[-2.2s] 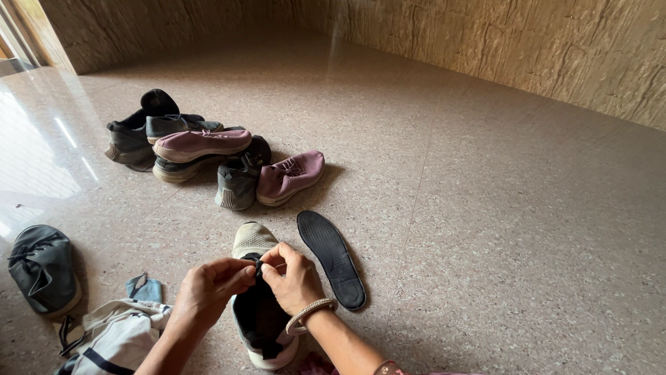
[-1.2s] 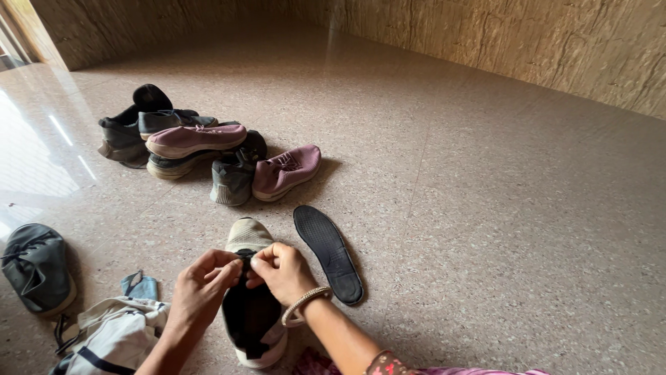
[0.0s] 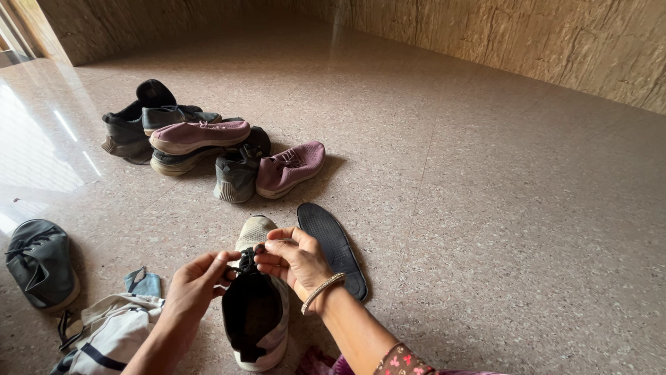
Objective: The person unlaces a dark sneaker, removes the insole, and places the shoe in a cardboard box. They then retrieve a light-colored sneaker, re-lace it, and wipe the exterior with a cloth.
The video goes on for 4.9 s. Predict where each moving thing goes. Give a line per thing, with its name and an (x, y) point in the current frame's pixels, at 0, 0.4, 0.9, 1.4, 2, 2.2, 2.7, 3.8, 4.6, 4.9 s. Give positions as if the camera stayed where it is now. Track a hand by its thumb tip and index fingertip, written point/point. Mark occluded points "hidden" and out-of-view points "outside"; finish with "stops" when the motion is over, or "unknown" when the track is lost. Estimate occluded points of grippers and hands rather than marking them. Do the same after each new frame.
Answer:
black shoelace: (247, 260) (254, 259) (250, 256) (228, 277) (269, 261) (269, 262) (261, 261) (256, 264) (246, 264) (244, 258)
left hand: (224, 254)/(239, 257) (249, 273)/(252, 266) (238, 257)/(239, 252) (150, 230)/(149, 226) (263, 275)/(256, 258) (247, 267)/(246, 264) (249, 279)/(245, 271) (241, 276)/(230, 275) (224, 268)/(227, 273) (230, 271)/(225, 268)
right hand: (268, 242)/(270, 236) (272, 237)/(268, 235) (255, 274)/(252, 271) (258, 280)/(256, 274) (280, 223)/(271, 225) (319, 191)/(307, 186) (261, 264)/(263, 226) (262, 273)/(266, 265) (265, 286)/(260, 268) (272, 279)/(264, 264)

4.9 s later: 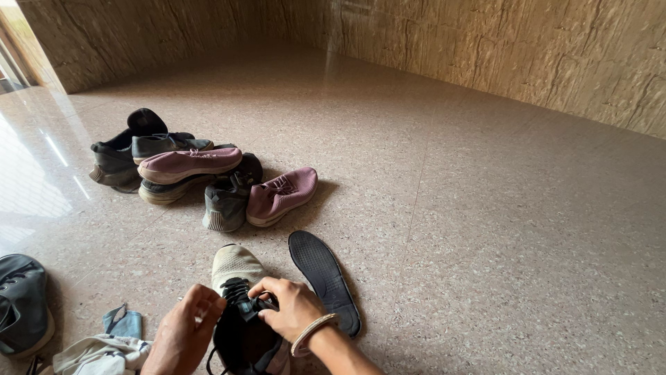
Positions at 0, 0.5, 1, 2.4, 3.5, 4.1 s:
beige knit sneaker with black lining: (247, 316) (252, 317) (254, 317) (250, 321) stops
black shoelace: (235, 291) (242, 288) (246, 291) (238, 290) (244, 305) (246, 295)
left hand: (219, 305)/(215, 302) (244, 314)/(246, 296) (239, 311)/(247, 302) (246, 303)/(241, 304) (236, 313)/(238, 296) (235, 338)/(242, 301)
right hand: (263, 314)/(255, 297) (262, 290)/(258, 286) (269, 304)/(269, 303) (256, 319)/(263, 306) (254, 315)/(257, 307) (264, 302)/(267, 304)

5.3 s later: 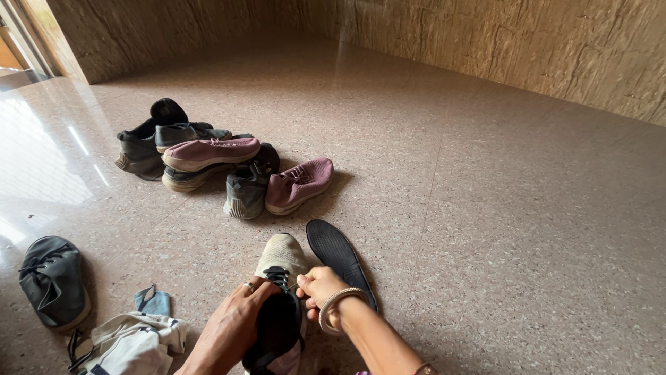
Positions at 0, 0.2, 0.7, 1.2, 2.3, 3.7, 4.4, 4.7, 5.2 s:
left hand: (255, 313)/(277, 290) (256, 313)/(278, 292) (261, 304)/(264, 276) (273, 280)/(272, 307) (298, 314)/(292, 282) (293, 301)/(291, 284) (290, 305)/(294, 294) (287, 308)/(293, 292) (285, 299)/(283, 287)
right hand: (300, 276)/(302, 290) (300, 278)/(310, 277) (302, 269)/(302, 264) (297, 274)/(297, 267) (298, 277)/(299, 269) (298, 285)/(303, 286) (308, 278)/(320, 285) (299, 283)/(308, 286) (288, 281)/(296, 273)

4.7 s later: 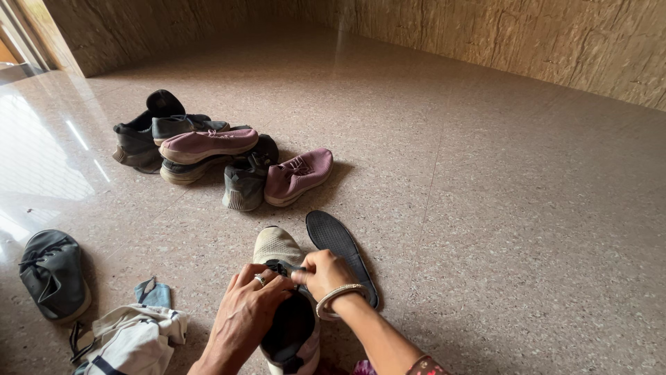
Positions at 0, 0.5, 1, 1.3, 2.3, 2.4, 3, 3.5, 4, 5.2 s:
beige knit sneaker with black lining: (285, 301) (280, 301) (278, 303) (283, 307) (258, 307) (255, 305) (250, 312) (246, 317) (250, 314) (250, 314)
black shoelace: (281, 269) (277, 266) (281, 265) (295, 266) (261, 270) (260, 268) (262, 271) (257, 277) (264, 280) (265, 280)
left hand: (285, 300)/(290, 284) (282, 291)/(280, 279) (280, 299)/(284, 284) (285, 307)/(292, 292) (274, 285)/(268, 284) (270, 285)/(264, 281) (269, 284)/(262, 283) (252, 272)/(257, 278) (259, 292)/(260, 279) (263, 293)/(261, 281)
right hand: (297, 275)/(306, 277) (286, 273)/(294, 265) (293, 271)/(298, 276) (307, 257)/(303, 262) (282, 295)/(282, 283) (280, 297)/(282, 284) (286, 281)/(280, 284) (269, 293)/(270, 284) stops

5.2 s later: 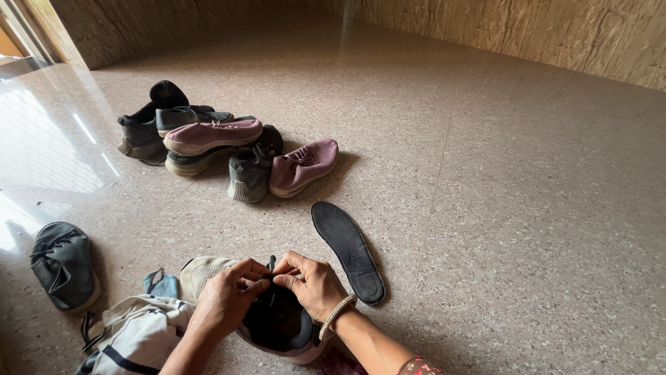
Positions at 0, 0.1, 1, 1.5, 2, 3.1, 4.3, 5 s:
right hand: (273, 280)/(277, 272) (274, 283)/(277, 273) (282, 275)/(285, 270) (284, 272)/(288, 269) (283, 273)/(285, 271) (282, 271)/(286, 267) (281, 272)/(284, 269) (287, 270)/(288, 269)

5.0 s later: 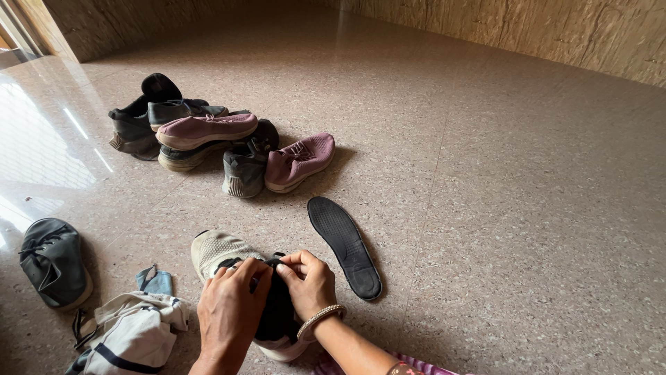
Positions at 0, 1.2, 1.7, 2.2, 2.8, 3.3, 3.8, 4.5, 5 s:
beige knit sneaker with black lining: (253, 295) (252, 297) (252, 298) (251, 297) (257, 297) (262, 300) (267, 301) (282, 296) (282, 296)
black shoelace: (274, 261) (275, 263) (273, 263) (272, 263) (279, 259) (286, 261) (295, 264) (289, 259) (275, 267)
left hand: (269, 274)/(259, 273) (271, 277)/(261, 275) (268, 273)/(254, 275) (264, 274)/(253, 273) (267, 276)/(269, 260) (275, 283)/(272, 271) (284, 285)/(285, 275) (274, 272)/(277, 258) (273, 284)/(261, 277)
right hand: (281, 266)/(282, 264) (281, 268)/(283, 268) (277, 270)/(281, 268) (277, 268)/(282, 271) (276, 260)/(277, 266) (281, 261)/(283, 269) (298, 262)/(291, 269) (295, 235)/(297, 222) (297, 275)/(276, 258)

